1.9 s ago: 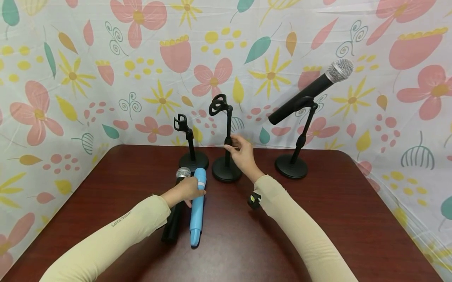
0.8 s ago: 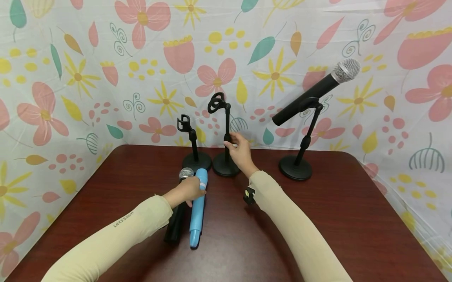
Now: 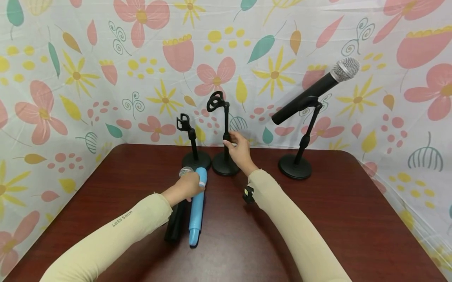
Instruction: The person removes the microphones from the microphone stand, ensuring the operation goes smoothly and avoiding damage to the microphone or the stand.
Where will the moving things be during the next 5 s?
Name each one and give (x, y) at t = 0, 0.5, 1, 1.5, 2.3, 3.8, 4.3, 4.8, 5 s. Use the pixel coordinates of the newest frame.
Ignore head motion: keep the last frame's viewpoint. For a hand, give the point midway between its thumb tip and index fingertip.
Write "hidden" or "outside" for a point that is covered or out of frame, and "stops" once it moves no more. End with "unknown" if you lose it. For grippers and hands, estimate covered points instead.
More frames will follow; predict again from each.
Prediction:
left hand: (208, 188) (205, 158) (206, 125) (222, 98) (230, 95) (231, 100) (231, 102) (232, 110) (232, 114)

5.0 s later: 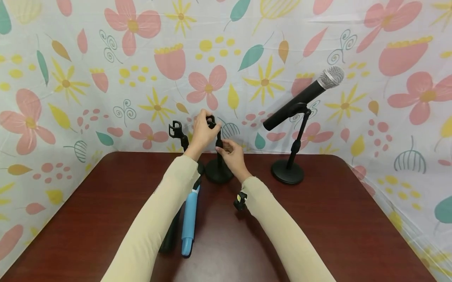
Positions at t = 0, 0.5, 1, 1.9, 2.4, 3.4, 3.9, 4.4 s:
left hand: (224, 120) (224, 127) (224, 126) (228, 127) (235, 133) (243, 145) (248, 147) (254, 144)
right hand: (224, 144) (224, 144) (225, 143) (262, 139) (288, 136) (305, 141) (303, 143) (301, 143)

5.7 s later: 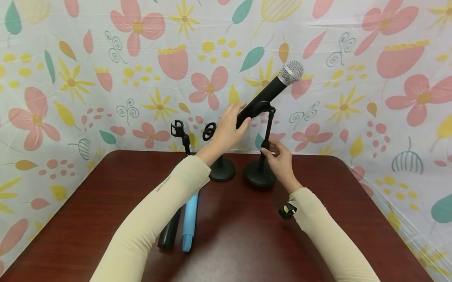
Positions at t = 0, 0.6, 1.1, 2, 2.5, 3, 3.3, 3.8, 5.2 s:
black microphone stand with ring clip: (266, 146) (252, 151) (248, 152) (251, 152) (253, 152) (253, 151) (253, 150) (253, 149) (259, 145)
black microphone with silver mesh head: (267, 95) (246, 99) (239, 103) (241, 104) (239, 106) (237, 105) (236, 105) (235, 105) (226, 124)
left hand: (256, 110) (251, 99) (249, 102) (251, 105) (249, 107) (247, 107) (246, 106) (243, 103) (235, 116)
right hand: (270, 145) (258, 150) (253, 151) (256, 152) (257, 152) (257, 151) (258, 150) (258, 149) (264, 145)

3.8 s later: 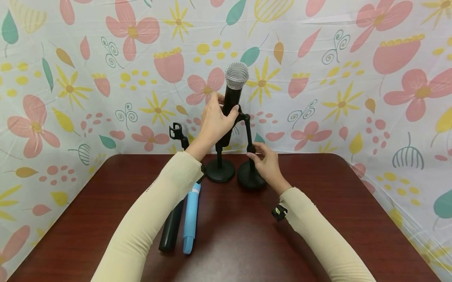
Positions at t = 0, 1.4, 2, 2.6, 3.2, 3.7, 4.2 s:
black microphone with silver mesh head: (230, 106) (223, 125) (222, 146) (219, 166) (214, 183) (212, 192) (209, 203)
left hand: (239, 104) (231, 117) (228, 136) (227, 152) (222, 168) (220, 174) (217, 180)

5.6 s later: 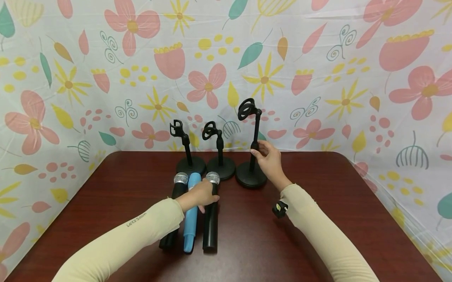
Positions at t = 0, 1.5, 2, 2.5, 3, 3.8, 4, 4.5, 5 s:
left hand: (220, 187) (220, 180) (223, 169) (226, 145) (233, 131) (251, 108) (253, 104) (261, 97) (264, 99)

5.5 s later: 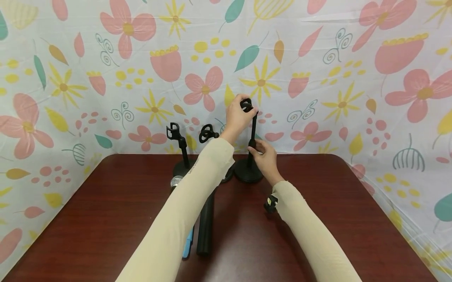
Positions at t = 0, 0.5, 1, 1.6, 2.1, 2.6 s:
left hand: (261, 102) (260, 110) (260, 112) (261, 119) (260, 124) (259, 127)

